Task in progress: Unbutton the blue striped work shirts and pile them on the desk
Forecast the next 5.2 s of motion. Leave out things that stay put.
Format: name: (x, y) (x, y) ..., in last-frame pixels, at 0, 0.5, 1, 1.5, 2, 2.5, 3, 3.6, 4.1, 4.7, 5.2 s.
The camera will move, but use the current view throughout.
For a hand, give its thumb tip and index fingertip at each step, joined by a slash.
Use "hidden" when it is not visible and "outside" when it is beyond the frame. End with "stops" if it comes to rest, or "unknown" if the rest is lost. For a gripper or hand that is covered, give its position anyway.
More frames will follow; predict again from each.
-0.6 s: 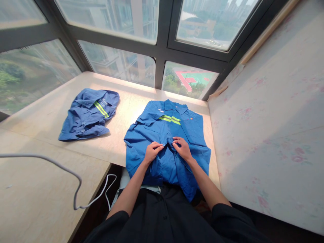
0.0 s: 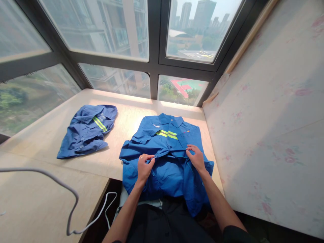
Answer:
bright blue work shirt with yellow stripes: (167, 157) (166, 156) (167, 157) (169, 159) (168, 159) (168, 161) (167, 161) (168, 163) (168, 164) stops
left hand: (154, 158)/(154, 157) (167, 154)/(168, 149) (167, 154)/(169, 152) (168, 154)/(169, 151) (162, 153)/(164, 151) (155, 157)/(155, 162) (167, 152)/(167, 146) (167, 150)/(169, 150) (169, 153)/(171, 153) (167, 153)/(170, 153) (166, 155)/(171, 155)
right hand: (187, 151)/(186, 150) (170, 154)/(166, 150) (170, 152)/(168, 150) (174, 152)/(172, 152) (183, 144)/(182, 144) (188, 147)/(187, 146) (170, 149)/(166, 149) (170, 150)/(167, 146) (173, 151)/(171, 149) (175, 152)/(174, 153) (176, 151)/(175, 152)

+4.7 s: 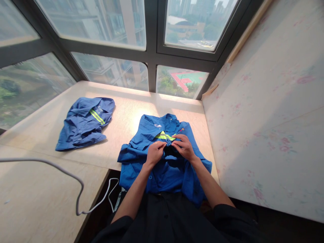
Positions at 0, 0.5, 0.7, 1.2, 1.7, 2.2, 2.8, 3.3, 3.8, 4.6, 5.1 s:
left hand: (165, 145)/(168, 145) (164, 147)/(169, 147) (160, 149)/(164, 151) (145, 149)/(145, 157) (167, 145)/(167, 138) (157, 143)/(160, 140) (163, 140)/(166, 140) (131, 135)/(132, 136) (150, 160)/(142, 152) unknown
right hand: (173, 144)/(171, 144) (174, 142)/(173, 144) (185, 137)/(185, 139) (193, 139)/(192, 138) (169, 144)/(166, 142) (170, 139)/(170, 140) (174, 138)/(174, 139) (198, 135)/(197, 134) (183, 145)/(188, 136) (152, 133)/(151, 136) (136, 162)/(136, 145)

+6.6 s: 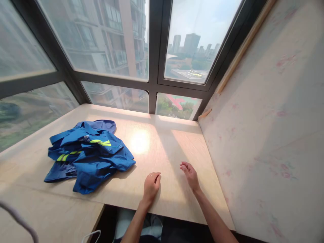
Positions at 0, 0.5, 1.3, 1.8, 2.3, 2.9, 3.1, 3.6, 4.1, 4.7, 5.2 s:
left hand: (159, 175)/(161, 174) (159, 178)/(162, 177) (155, 181)/(158, 180) (155, 181)/(158, 179) (155, 181)/(159, 179) (155, 181)/(158, 179) (155, 181)/(158, 179) (154, 181)/(158, 179) (155, 182)/(158, 179) (109, 160)/(97, 153) (96, 162)/(96, 155)
right hand: (183, 167)/(181, 164) (187, 170)/(186, 169) (187, 172)/(186, 170) stops

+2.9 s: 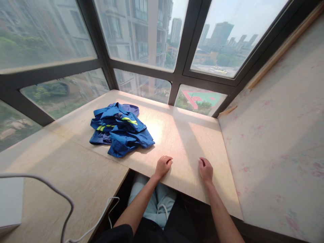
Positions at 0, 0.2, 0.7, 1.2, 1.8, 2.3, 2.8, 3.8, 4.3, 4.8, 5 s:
bright blue work shirt with yellow stripes: (122, 130) (122, 130) (122, 130) (122, 130) (122, 130) (123, 129) (104, 114) (118, 129) (117, 129) (138, 88) (193, 98)
left hand: (169, 161)/(173, 160) (169, 161)/(172, 160) (169, 161)/(172, 160) (169, 161)/(172, 160) (135, 134)/(127, 127) (124, 135)/(123, 130) (91, 108)/(85, 103) (124, 113)/(112, 107) (117, 117)/(117, 116) (157, 62)/(160, 68) (214, 82)/(211, 92)

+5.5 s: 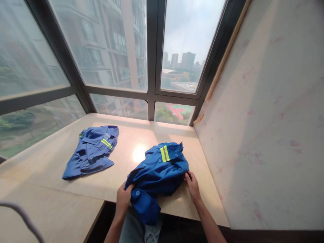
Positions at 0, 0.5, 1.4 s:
bright blue work shirt with yellow stripes: (158, 175) (155, 181) (104, 147)
left hand: (135, 181)/(136, 183) (148, 179)/(143, 161) (77, 143)/(72, 140)
right hand: (186, 173)/(184, 171) (177, 159)/(179, 153) (162, 160)/(159, 152)

